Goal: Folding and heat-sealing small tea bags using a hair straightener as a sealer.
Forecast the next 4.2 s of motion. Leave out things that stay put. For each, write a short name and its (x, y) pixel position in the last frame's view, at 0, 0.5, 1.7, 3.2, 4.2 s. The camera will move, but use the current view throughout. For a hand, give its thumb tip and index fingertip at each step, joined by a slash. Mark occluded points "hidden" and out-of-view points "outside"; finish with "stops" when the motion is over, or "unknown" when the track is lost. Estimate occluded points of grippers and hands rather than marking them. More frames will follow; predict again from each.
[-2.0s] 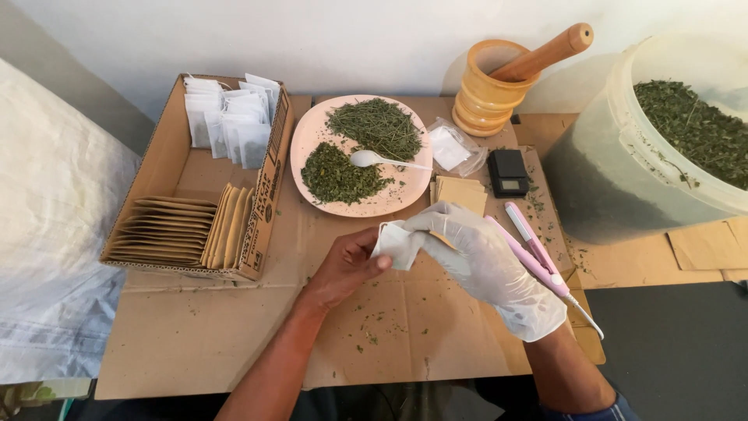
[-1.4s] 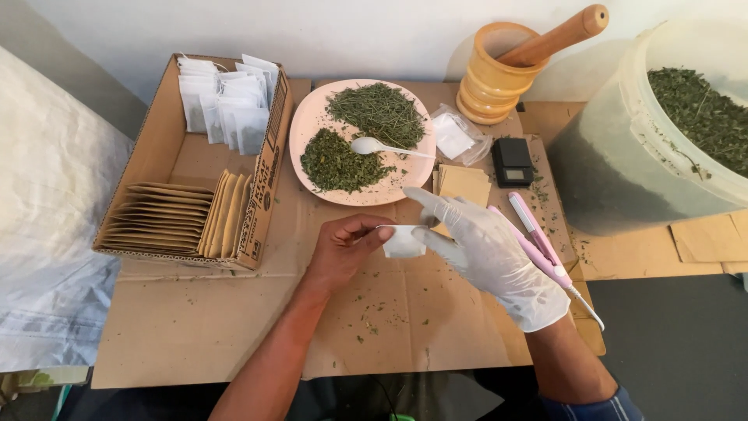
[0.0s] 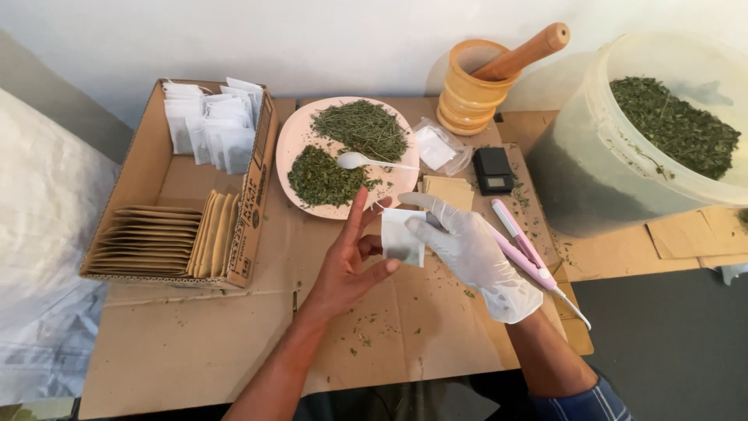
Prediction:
white tea bag with string: (403, 236) (405, 230) (393, 243) (417, 265) (415, 272)
pink hair straightener: (525, 248) (525, 248) (513, 241) (443, 256) (438, 259)
left hand: (397, 265)/(363, 191) (399, 262)/(362, 196) (395, 258)/(371, 192) (413, 276)/(406, 215) (413, 277)/(406, 215)
right hand: (407, 229)/(402, 205) (407, 220)/(406, 197) (497, 267)/(523, 227) (441, 274)/(442, 240) (439, 269)/(438, 246)

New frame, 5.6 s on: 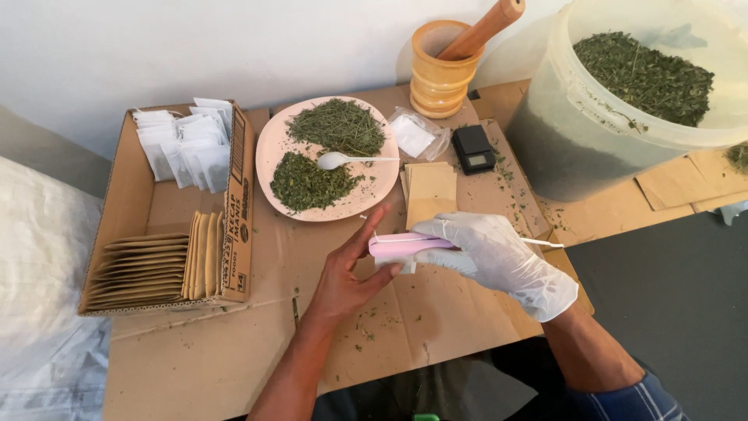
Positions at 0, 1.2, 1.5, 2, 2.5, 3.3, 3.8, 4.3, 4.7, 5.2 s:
pink hair straightener: (416, 246) (411, 252) (411, 252) (413, 252) (410, 252) (405, 256) (402, 254) (399, 252) stops
left hand: (400, 267)/(378, 207) (391, 272)/(391, 245) (390, 268)/(390, 243) (391, 269)/(391, 244) (390, 267)/(390, 242) (391, 276)/(389, 247) (389, 272)/(386, 248) (385, 268)/(383, 245) (382, 265)/(380, 246) (381, 262)/(379, 247)
right hand: (422, 254)/(414, 234) (417, 263)/(416, 249) (416, 262)/(417, 247) (418, 266)/(418, 248) (415, 265)/(420, 252) (408, 268)/(419, 253) (406, 265)/(415, 250) (403, 263)/(411, 247) (401, 261)/(400, 244) (401, 260)/(396, 240)

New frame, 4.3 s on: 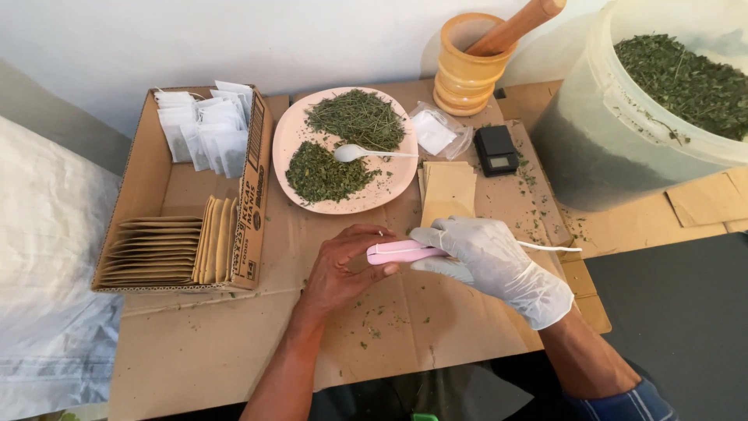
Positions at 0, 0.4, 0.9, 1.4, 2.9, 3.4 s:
left hand: (397, 267)/(395, 243) (393, 263)/(393, 243) (392, 260)/(391, 245) (393, 256)/(393, 236) (389, 252)/(362, 187) (388, 251)/(355, 184)
right hand: (415, 263)/(424, 247) (413, 260)/(413, 243) (413, 259)/(410, 238) (413, 251)/(407, 229) (411, 250)/(410, 247) (406, 246)/(411, 243)

